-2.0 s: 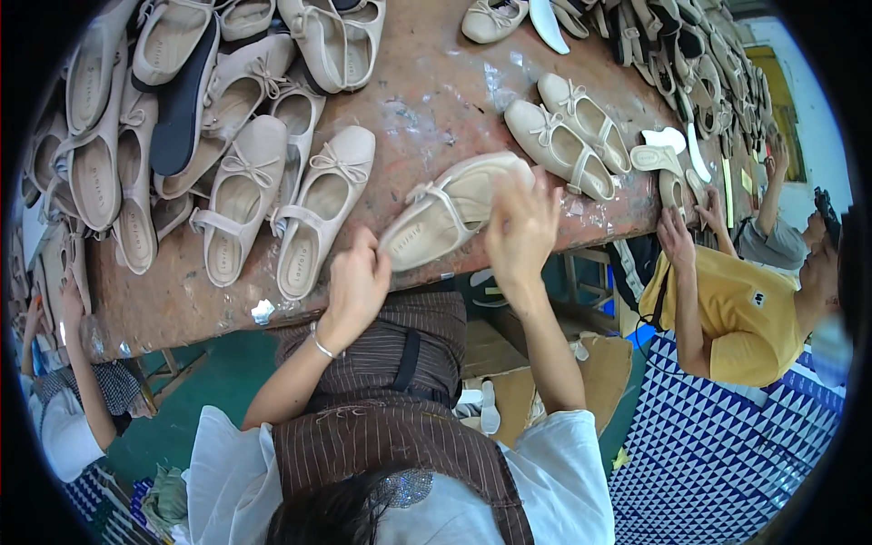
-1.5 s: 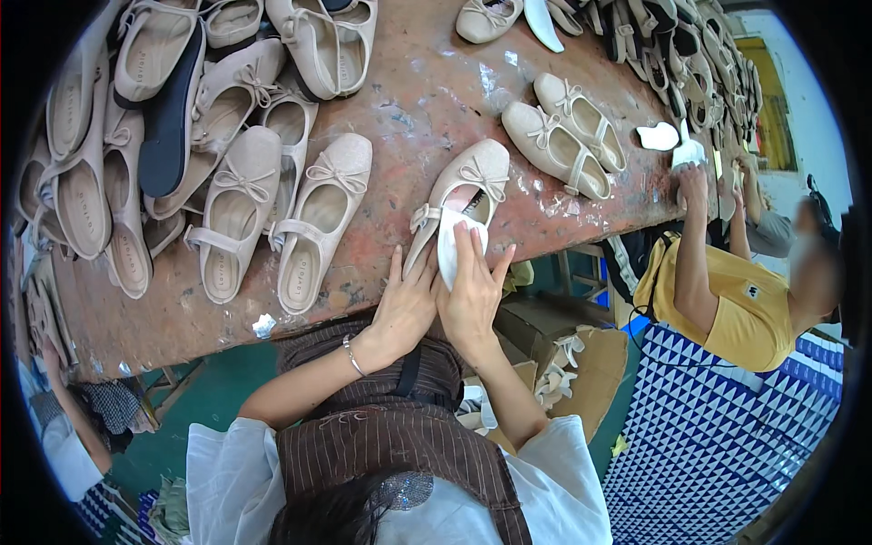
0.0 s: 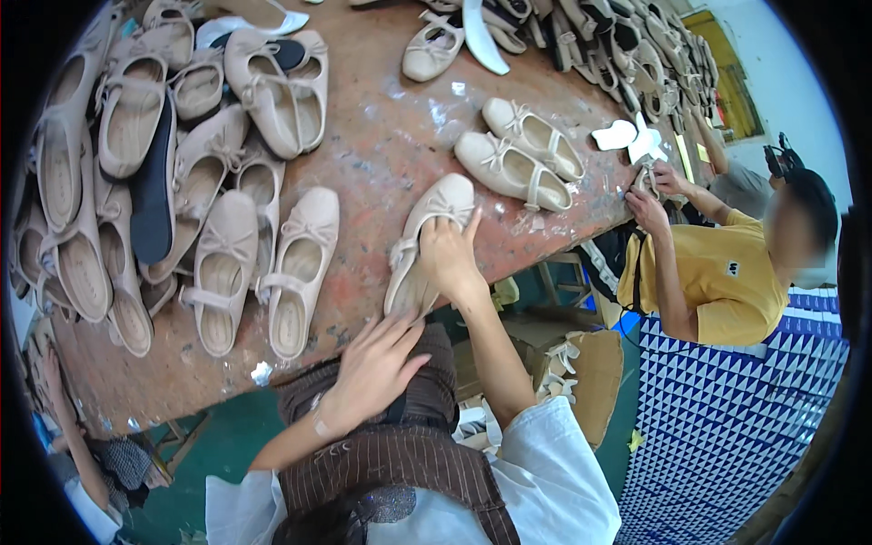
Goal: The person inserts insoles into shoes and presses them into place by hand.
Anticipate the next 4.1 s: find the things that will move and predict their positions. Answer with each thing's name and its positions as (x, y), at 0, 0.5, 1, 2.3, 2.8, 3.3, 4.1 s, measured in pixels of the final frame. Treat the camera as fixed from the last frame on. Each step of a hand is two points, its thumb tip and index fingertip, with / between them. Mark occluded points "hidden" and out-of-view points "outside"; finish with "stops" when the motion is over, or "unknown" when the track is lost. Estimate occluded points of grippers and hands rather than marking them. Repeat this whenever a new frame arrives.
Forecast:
beige bow shoe: (428, 245) (429, 246) (385, 188) (400, 162) hidden hidden hidden
beige and white insole: (416, 279) (426, 256) (381, 199) hidden hidden hidden hidden
beige bow shoe: (300, 270) (366, 220) (333, 187) (360, 165) hidden hidden hidden
beige bow shoe: (511, 172) (498, 173) (432, 212) (426, 173) (92, 381) hidden hidden
beige bow shoe: (534, 138) (533, 142) (466, 247) (434, 218) (107, 469) (84, 322) hidden
left hand: (415, 358)/(413, 319) (408, 288)/(375, 249) (405, 249)/(383, 225) (410, 214)/(406, 194) (117, 442)/(110, 429) (81, 331)/(78, 328) (167, 406)/(152, 413)
right hand: (427, 248)/(429, 242) (542, 180)/(548, 167) (417, 270)/(431, 265) (520, 257)/(512, 245) (453, 215)/(442, 206) (409, 152)/(397, 146) (240, 20)/(258, 13)

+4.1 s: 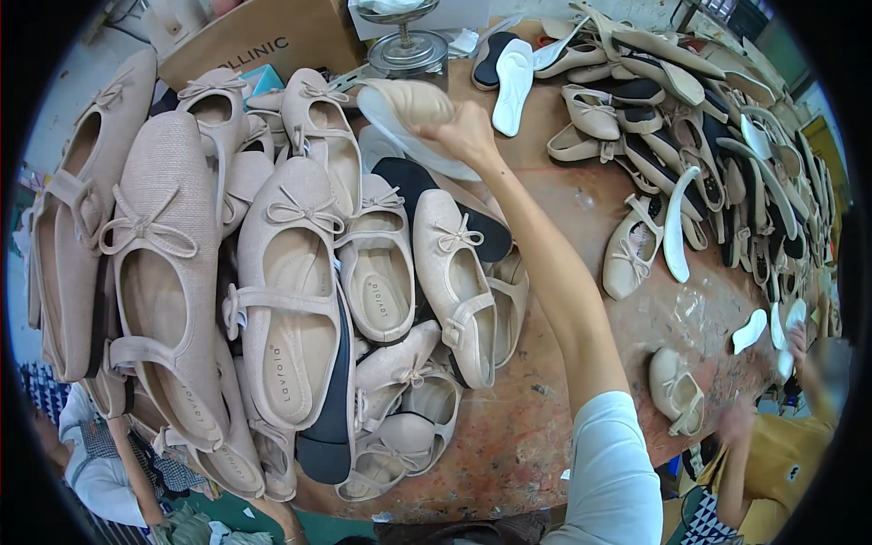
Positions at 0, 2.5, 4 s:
beige and white insole: (416, 109) (670, 463) (610, 465)
beige and white insole: (422, 147) (697, 369) (697, 369)
beige and white insole: (402, 132) (630, 396) (630, 396)
left hand: (260, 477)/(239, 473) (636, 291)/(629, 251) (514, 323)/(537, 267)
right hand: (416, 134)/(436, 123) (679, 452)/(672, 427) (593, 454)/(630, 439)

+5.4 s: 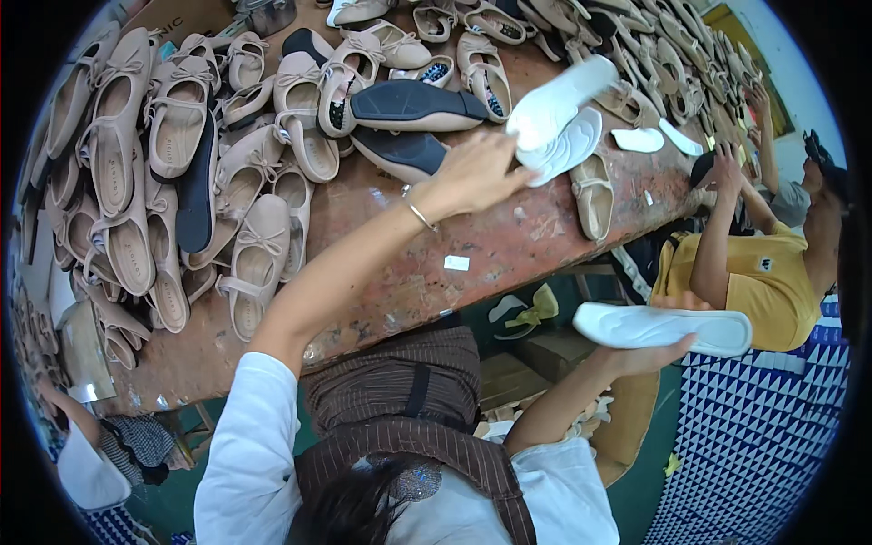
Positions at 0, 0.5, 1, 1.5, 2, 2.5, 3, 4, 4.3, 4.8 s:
beige bow shoe: (402, 154) (366, 241) (368, 293) (365, 291) (367, 293) (384, 283) (414, 262) (416, 252) (413, 250) (350, 261)
beige and white insole: (662, 330) (549, 272) (450, 293) (375, 293) (380, 294) (392, 277) (420, 299) (418, 270) (390, 270) (348, 272)
beige and white insole: (559, 102) (535, 129) stops
left hand: (521, 186)/(515, 151) (364, 271)/(312, 213) (317, 309)/(288, 289) (325, 309)/(305, 290) (311, 295)/(310, 294) (332, 309)/(328, 314) (421, 354)/(415, 315) (417, 344)/(415, 312) (414, 335)/(412, 302) (370, 317)/(357, 299)
right hand: (688, 334)/(693, 303) (580, 258)/(553, 229) (438, 307)/(421, 290) (355, 302)/(347, 296) (360, 317)/(331, 305) (395, 281)/(385, 261) (418, 320)/(415, 295) (409, 260)/(417, 231) (409, 255)/(414, 240) (577, 194)/(578, 181)

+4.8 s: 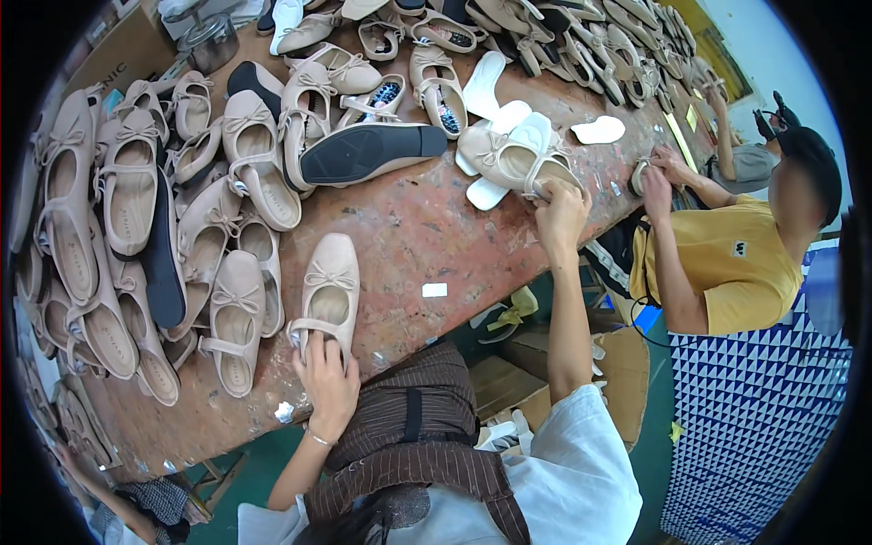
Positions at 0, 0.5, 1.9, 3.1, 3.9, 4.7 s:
beige bow shoe: (327, 302) (324, 281) (133, 415) (138, 430) stops
beige and white insole: (327, 313) (327, 291) (142, 418) hidden hidden hidden
beige bow shoe: (518, 163) (395, 277) (126, 376) (133, 402) stops
beige bow shoe: (372, 151) (372, 151) (372, 151) (399, 286) (359, 334) (366, 327)
beige and white insole: (511, 166) (511, 166) (446, 191) (493, 330) (457, 320) (369, 331)
left hand: (357, 355)/(341, 340) (372, 317)/(344, 295) (168, 392)/(151, 386) (373, 347)/(358, 314) (322, 365)/(287, 344) (327, 352)/(299, 334)
right hand: (545, 200)/(545, 186) (501, 220)/(499, 186) (440, 169)/(437, 156) (479, 291)/(451, 294) (454, 326)/(439, 301) (351, 341)/(336, 337)

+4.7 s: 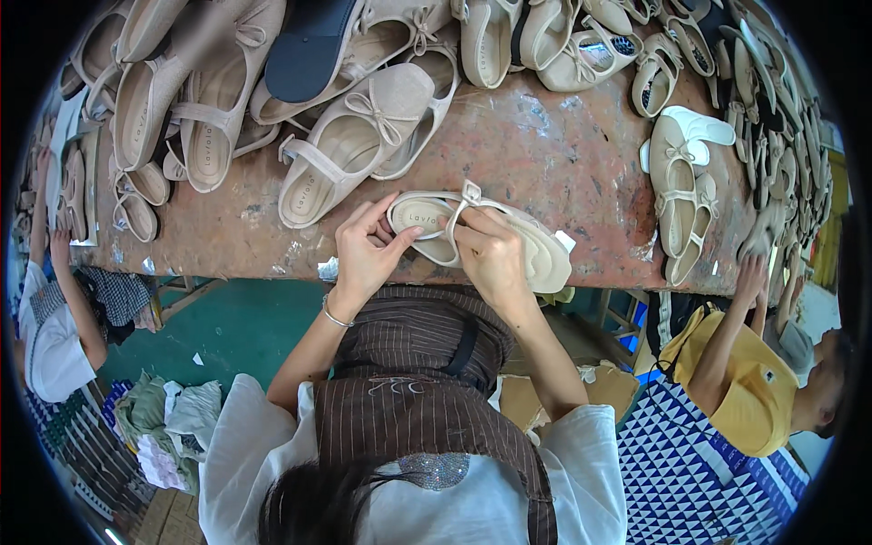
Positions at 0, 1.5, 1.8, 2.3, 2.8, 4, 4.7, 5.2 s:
beige bow shoe: (470, 229) (482, 221) (507, 212) (507, 201) (513, 200) (492, 179) (411, 150) (443, 142)
beige and white insole: (484, 238) (498, 223) (522, 216) (521, 207) (524, 207) (513, 201) (431, 163) (447, 156)
beige and white insole: (692, 153) (692, 153) (692, 153) (692, 153) (692, 153) (692, 153) (667, 166) (668, 216)
beige bow shoe: (673, 184) (673, 184) (673, 184) (673, 184) (673, 184) (648, 200) (508, 145) (526, 164)
beige bow shoe: (692, 232) (692, 232) (692, 232) (692, 232) (692, 232) (665, 239) (526, 229) (518, 245)
left hand: (418, 230)/(396, 194) (406, 225)/(401, 228) (483, 308)/(481, 290) (475, 300)/(489, 268) (484, 300)/(499, 266) (534, 260)/(545, 212) (497, 248)/(486, 188) (484, 239)/(472, 224)
right hand: (456, 235)/(445, 222) (500, 234)/(497, 220) (550, 207)/(561, 193) (504, 222)/(517, 187) (503, 225)/(533, 187) (662, 222)/(660, 222) (663, 154)/(684, 174) (657, 203)/(657, 197)

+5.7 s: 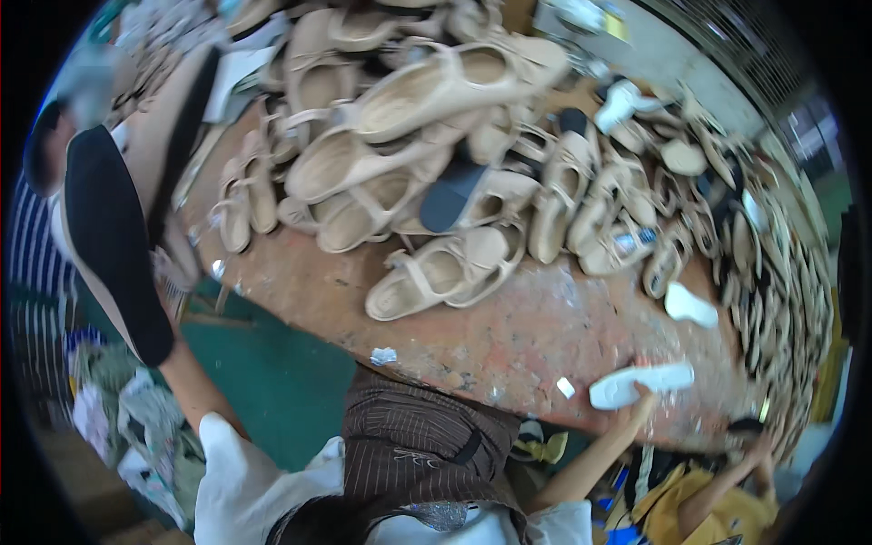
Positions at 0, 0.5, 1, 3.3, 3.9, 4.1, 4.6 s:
beige and white insole: (640, 384) (597, 404) (607, 417) (495, 367) (531, 379) (521, 384) (537, 363)
beige bow shoe: (597, 204) (597, 204) (573, 266) (487, 366) (534, 357) stops
left hand: (152, 217)/(156, 211) (390, 207)/(384, 182) (541, 246)/(543, 243) (438, 330)/(438, 330) (486, 436)/(501, 405) (475, 429)/(496, 402) (475, 428)/(492, 405)
right hand: (635, 384)/(645, 361) (618, 390)/(595, 379) (629, 411)/(613, 384) (482, 385)/(474, 360) (527, 391)/(536, 380) (502, 398)/(519, 372) (519, 371)/(541, 346)

